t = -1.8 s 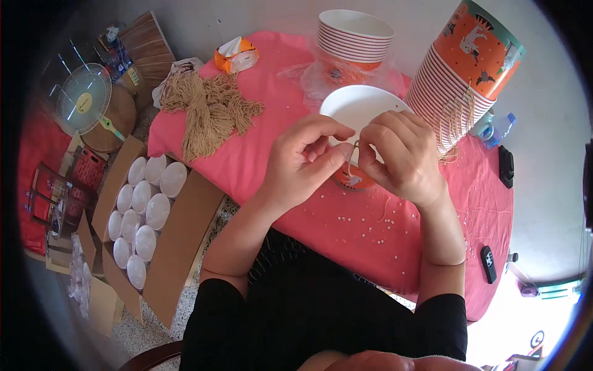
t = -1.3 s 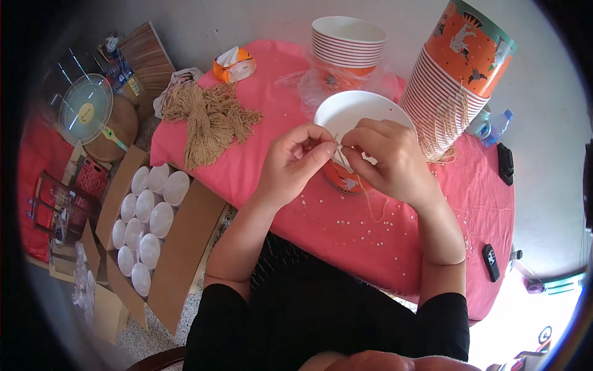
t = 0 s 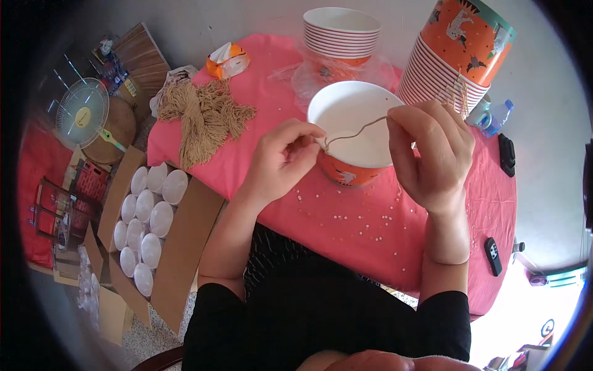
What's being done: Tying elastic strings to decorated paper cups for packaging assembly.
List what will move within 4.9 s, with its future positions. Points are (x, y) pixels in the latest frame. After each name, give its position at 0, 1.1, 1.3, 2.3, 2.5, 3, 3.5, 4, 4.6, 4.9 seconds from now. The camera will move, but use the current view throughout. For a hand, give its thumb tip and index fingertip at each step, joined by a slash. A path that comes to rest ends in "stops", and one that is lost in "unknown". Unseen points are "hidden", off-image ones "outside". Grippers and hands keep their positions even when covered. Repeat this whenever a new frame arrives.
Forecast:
orange decorated paper cup: (356, 132) (330, 135) (341, 134) (341, 134) (341, 134) (340, 139) (357, 124) stops
tan elastic string: (359, 133) (385, 109) (386, 114) (338, 166) (346, 129) (334, 143) (355, 116) (375, 118) stops
left hand: (313, 148)/(315, 141) (276, 93)/(276, 85) (346, 154)/(356, 136) (336, 175)/(334, 170) (332, 173)/(331, 171) (329, 186)/(326, 172) (317, 188)/(326, 179) stops
right hand: (389, 130)/(396, 118) (421, 136)/(424, 118) (418, 133)/(424, 118) (351, 186)/(331, 151) (344, 179)/(332, 160) (363, 160)/(357, 157) (366, 181)/(369, 177) (363, 181)/(367, 178) (365, 186)/(369, 183) (364, 186)/(367, 183)

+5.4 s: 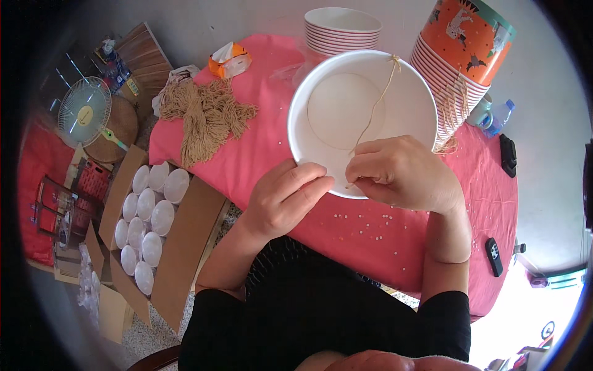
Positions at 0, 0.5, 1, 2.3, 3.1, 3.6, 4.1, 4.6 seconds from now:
orange decorated paper cup: (361, 122) (362, 121) (362, 122) (352, 112) (352, 98) (352, 98) (354, 111) (369, 115)
tan elastic string: (372, 115) (372, 115) (372, 115) (354, 105) (356, 100) (356, 100) (354, 105) (385, 120)
left hand: (319, 187)/(326, 178) (320, 187)/(327, 177) (320, 184)/(327, 174) (328, 167)/(325, 150) (338, 132)/(332, 141) (335, 133)/(332, 132) (325, 157)/(330, 141) (317, 166)/(330, 154)
right hand: (362, 185)/(361, 181) (362, 183)/(362, 179) (359, 181)/(360, 177) (350, 149)/(354, 143) (344, 146)/(347, 130) (349, 142)/(348, 126) (358, 144)/(358, 136) (352, 160)/(353, 152)

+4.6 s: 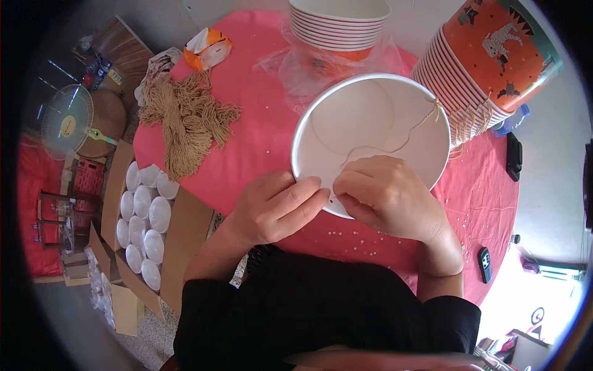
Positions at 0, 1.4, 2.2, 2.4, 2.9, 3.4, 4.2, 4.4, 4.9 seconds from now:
orange decorated paper cup: (371, 142) (370, 135) (372, 124) (360, 123) (347, 138) stops
tan elastic string: (389, 151) (390, 134) (389, 133) (341, 164) (325, 175) (330, 173) (336, 158) (330, 158) (354, 162)
left hand: (309, 199)/(323, 192) (317, 180)/(314, 168) (313, 172)/(307, 165) (275, 147)/(274, 142) (311, 167)/(312, 122) (314, 176)/(319, 174) (316, 162)/(322, 160) (316, 164)/(322, 160) (314, 175)/(318, 170)
right hand: (348, 198)/(349, 191) (346, 182)/(343, 177) (358, 170)/(352, 164) (363, 165)/(356, 160) (341, 176)/(333, 166) (349, 172)/(346, 163) (348, 169)/(349, 146) (339, 175)/(340, 156) (368, 171)/(378, 166)

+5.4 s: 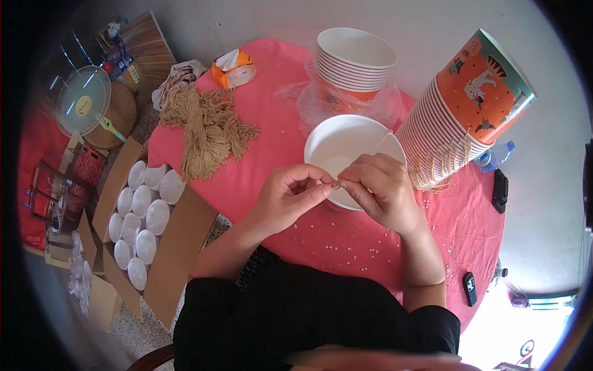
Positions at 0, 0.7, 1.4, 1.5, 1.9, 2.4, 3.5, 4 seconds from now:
tan elastic string: (336, 183) (371, 157) (364, 157) (364, 156) (364, 155) (343, 173) (347, 177) (364, 180)
left hand: (329, 188)/(331, 186) (333, 192)/(334, 184) (321, 182)/(323, 182) (318, 181)/(322, 179) (322, 183)/(325, 180) (319, 184)/(318, 182) (332, 185)/(332, 178) (324, 194)/(325, 190)
right hand: (343, 185)/(348, 180) (339, 188)/(346, 193) (333, 196)/(338, 187) (334, 194)/(339, 185) (337, 190)/(341, 183) (352, 178)/(355, 170) (357, 192)/(357, 176) (385, 194)/(384, 173)

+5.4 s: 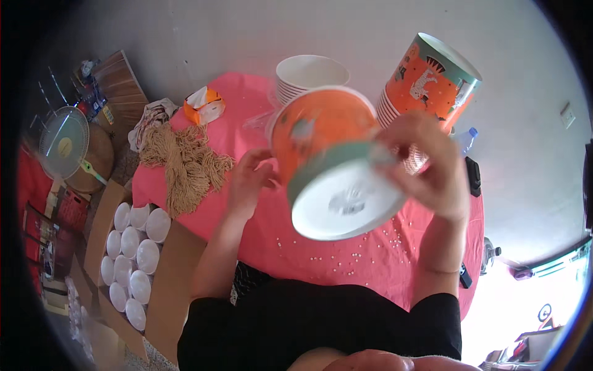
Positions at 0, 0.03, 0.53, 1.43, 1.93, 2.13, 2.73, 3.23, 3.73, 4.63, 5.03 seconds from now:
orange decorated paper cup: (337, 162) (348, 156) (461, 45) (434, 82) stops
tan elastic string: hidden hidden (461, 101) (453, 120) (416, 131) hidden hidden hidden hidden hidden hidden
orange decorated paper cup: (312, 71) (312, 71) (312, 71) (312, 71) (312, 71) (312, 71) (306, 74) (304, 73) (308, 69) (292, 185) (310, 172)
left hand: (267, 157)/(270, 150) (272, 160)/(274, 152) (298, 180)/(299, 178) (297, 184)/(298, 182) (294, 186)/(295, 183) (296, 184)/(297, 182) (299, 184)/(300, 181) (299, 183)/(300, 181) (299, 182)/(300, 180) (254, 163)/(259, 146) (282, 188)/(283, 153)
right hand: (388, 166)/(385, 142) (400, 144)/(398, 120) (516, 18)/(510, 22) (476, 66)/(476, 81) (419, 36)/(419, 23) (346, 80)/(343, 72) (327, 92)/(328, 92) (325, 90)/(328, 87) (330, 79)/(342, 74) (358, 183)/(348, 172) (356, 152)/(347, 143)

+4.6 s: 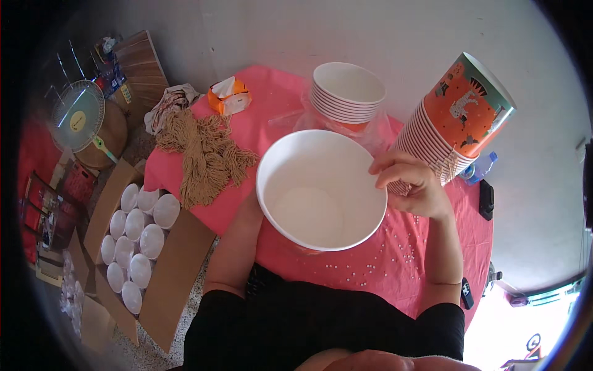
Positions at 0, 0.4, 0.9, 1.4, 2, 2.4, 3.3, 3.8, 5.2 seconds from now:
orange decorated paper cup: (322, 191) (339, 180) (349, 168) (349, 167) (354, 167) (351, 175) (345, 187) (345, 187) (362, 192)
tan elastic string: hidden hidden hidden hidden hidden hidden hidden (255, 186) (264, 194)
left hand: (280, 163)/(286, 145) (309, 193)/(310, 156) (347, 211)/(315, 154) (347, 213)/(314, 156) (346, 213)/(318, 158) (348, 219)/(318, 159) (243, 174)/(244, 168) (278, 215)/(274, 214) (322, 207)/(319, 202)
right hand: (388, 198)/(381, 186) (389, 166)/(381, 156) (354, 203)/(345, 186) (354, 205)/(345, 191) (345, 203)/(347, 196) (347, 212)/(347, 184) (355, 251)/(359, 245) (356, 232)/(354, 224) (352, 229)/(350, 220)

